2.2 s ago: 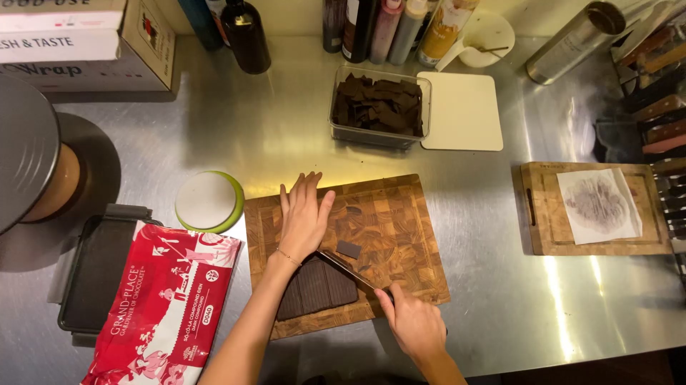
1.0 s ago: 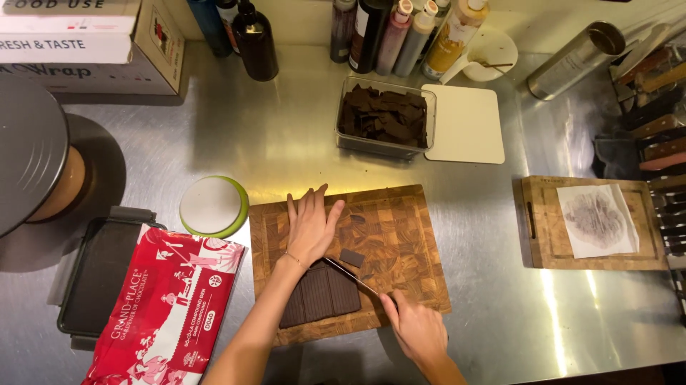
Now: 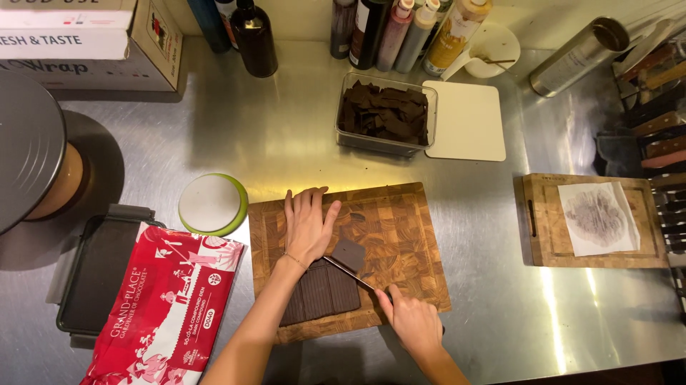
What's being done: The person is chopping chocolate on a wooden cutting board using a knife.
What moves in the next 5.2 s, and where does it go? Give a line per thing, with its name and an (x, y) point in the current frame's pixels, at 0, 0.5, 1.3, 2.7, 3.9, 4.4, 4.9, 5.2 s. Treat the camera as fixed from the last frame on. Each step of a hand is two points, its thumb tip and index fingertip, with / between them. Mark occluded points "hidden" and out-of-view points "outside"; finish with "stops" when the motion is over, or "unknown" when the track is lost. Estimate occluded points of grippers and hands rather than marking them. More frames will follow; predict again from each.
black-handled kitchen knife: (362, 282) (365, 289) (362, 286) (362, 287) (376, 262) (379, 275) (370, 279) (369, 277)
left hand: (337, 202)/(323, 189) (336, 206)/(320, 189) (342, 212)/(323, 192) (340, 206)/(318, 187) (321, 334)/(316, 265) (331, 290)/(324, 242) (339, 192)/(329, 182) (341, 192)/(330, 181)
right hand: (379, 294)/(395, 298) (382, 301)/(400, 307) (381, 300)/(398, 306) (382, 300)/(398, 306) (408, 289)/(407, 293) (402, 292)/(413, 296) (386, 293)/(406, 300) (387, 288)/(405, 295)

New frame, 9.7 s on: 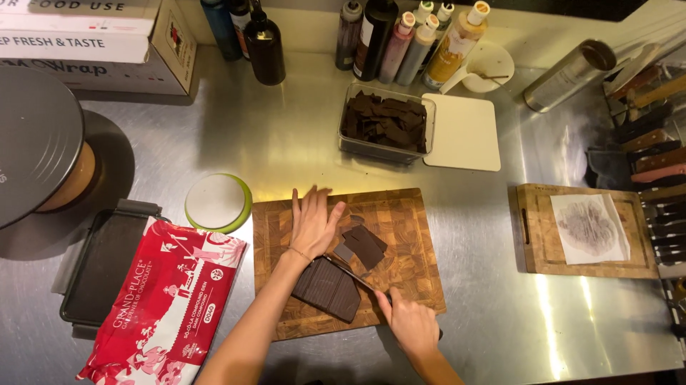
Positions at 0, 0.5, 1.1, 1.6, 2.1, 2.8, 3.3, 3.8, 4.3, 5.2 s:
black-handled kitchen knife: (362, 281) (365, 289) (359, 286) (361, 283) (360, 286) (357, 282) (367, 282) (373, 269) (355, 289) (350, 283)
left hand: (342, 203)/(328, 186) (340, 201)/(325, 183) (338, 202)/(326, 185) (340, 197)/(324, 182) (336, 200)/(319, 184) (331, 199)/(319, 188) (308, 225)/(303, 211) (368, 316)/(337, 266) (301, 265)/(287, 231) (333, 203)/(319, 183)
right hand: (379, 296)/(397, 305) (383, 301)/(396, 309) (375, 300)/(394, 307) (380, 298)/(390, 301) (379, 299)/(395, 306) (373, 296)/(392, 303) (398, 308)/(400, 300) (396, 295)/(401, 299) (375, 304)/(392, 312) (376, 305)/(382, 301)

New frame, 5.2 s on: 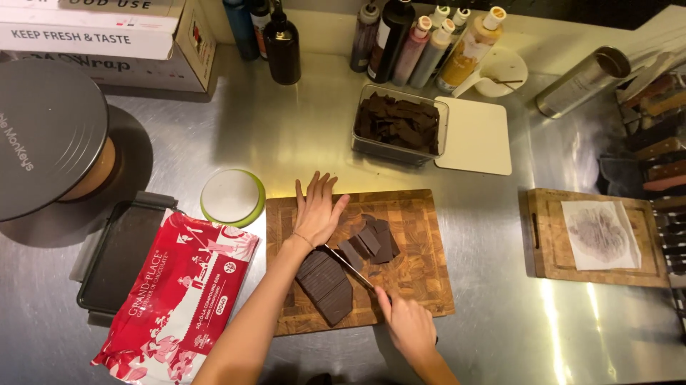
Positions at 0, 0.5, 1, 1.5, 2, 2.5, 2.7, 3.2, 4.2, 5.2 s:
right hand: (385, 300)/(391, 297) (380, 302)/(397, 313) (375, 295)/(391, 305) (377, 301)/(393, 313) (375, 295)/(391, 307) (376, 296)/(387, 304) (375, 298)/(389, 309) (372, 299)/(388, 310) (374, 296)/(387, 303) (370, 293)/(386, 306)

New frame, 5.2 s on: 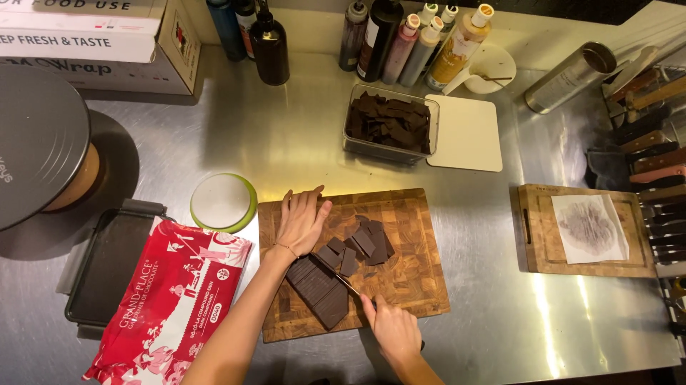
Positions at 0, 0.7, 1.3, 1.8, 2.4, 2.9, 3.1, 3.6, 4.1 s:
black-handled kitchen knife: (347, 286) (349, 287) (349, 289) (348, 288) (361, 272) (387, 291) (397, 284) (443, 233) (423, 261)
dark chocolate strip: hidden hidden hidden hidden (347, 251) (358, 259) (370, 257) (372, 100) (396, 235)
left hand: (328, 202)/(318, 185) (327, 198)/(314, 184) (326, 202)/(315, 186) (329, 205)/(318, 184) (319, 203)/(315, 189) (336, 278)/(345, 266) (355, 266)/(358, 256) (399, 138)/(392, 108) (393, 255)/(401, 223)
right hand: (365, 299)/(382, 310) (367, 301)/(382, 313) (366, 301)/(381, 311) (365, 300)/(382, 311) (381, 295)/(391, 302) (392, 307)/(419, 310) (404, 302)/(431, 307) (455, 268)/(463, 280) (430, 279)/(456, 279)

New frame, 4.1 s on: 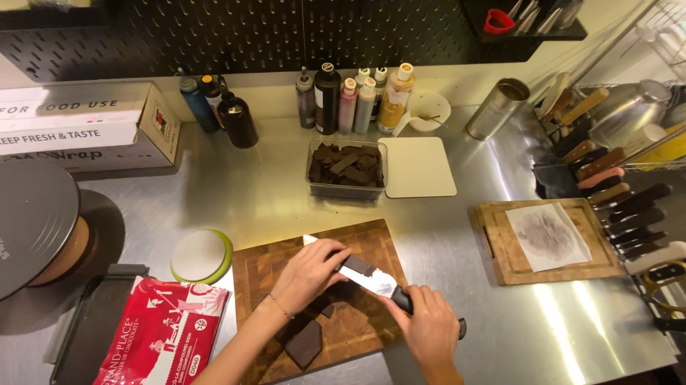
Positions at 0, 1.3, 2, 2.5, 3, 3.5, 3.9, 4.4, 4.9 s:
black-handled kitchen knife: (377, 282) (372, 293) (373, 285) (404, 269) (403, 270) (381, 266) (380, 278) stops
dark chocolate strip: (357, 265) (351, 268) (352, 267) (321, 154) hidden hidden hidden hidden hidden
bunch of chopped chocolate pieces: (339, 273) (339, 273) (339, 273) (339, 273) (339, 273) (339, 273) (331, 269) (368, 225) (359, 171)
bunch of chopped chocolate pieces: (310, 293) (310, 293) (310, 293) (310, 293) (310, 293) (313, 297) (310, 293) (305, 180) (317, 160)
left hand: (346, 279)/(346, 248) (339, 287)/(334, 257) (342, 280)/(333, 260) (326, 155)/(313, 154) (322, 167)/(311, 167) (313, 309)/(313, 266) (308, 310)/(304, 283) (312, 183)/(302, 177) (350, 180)/(329, 150)
right hand: (385, 299)/(408, 294) (379, 307)/(405, 302) (377, 299)/(404, 292) (418, 305)/(438, 314) (419, 303)/(437, 311) (384, 298)/(397, 290) (324, 276)/(348, 259) (351, 228)/(367, 220) (349, 191)/(367, 169)

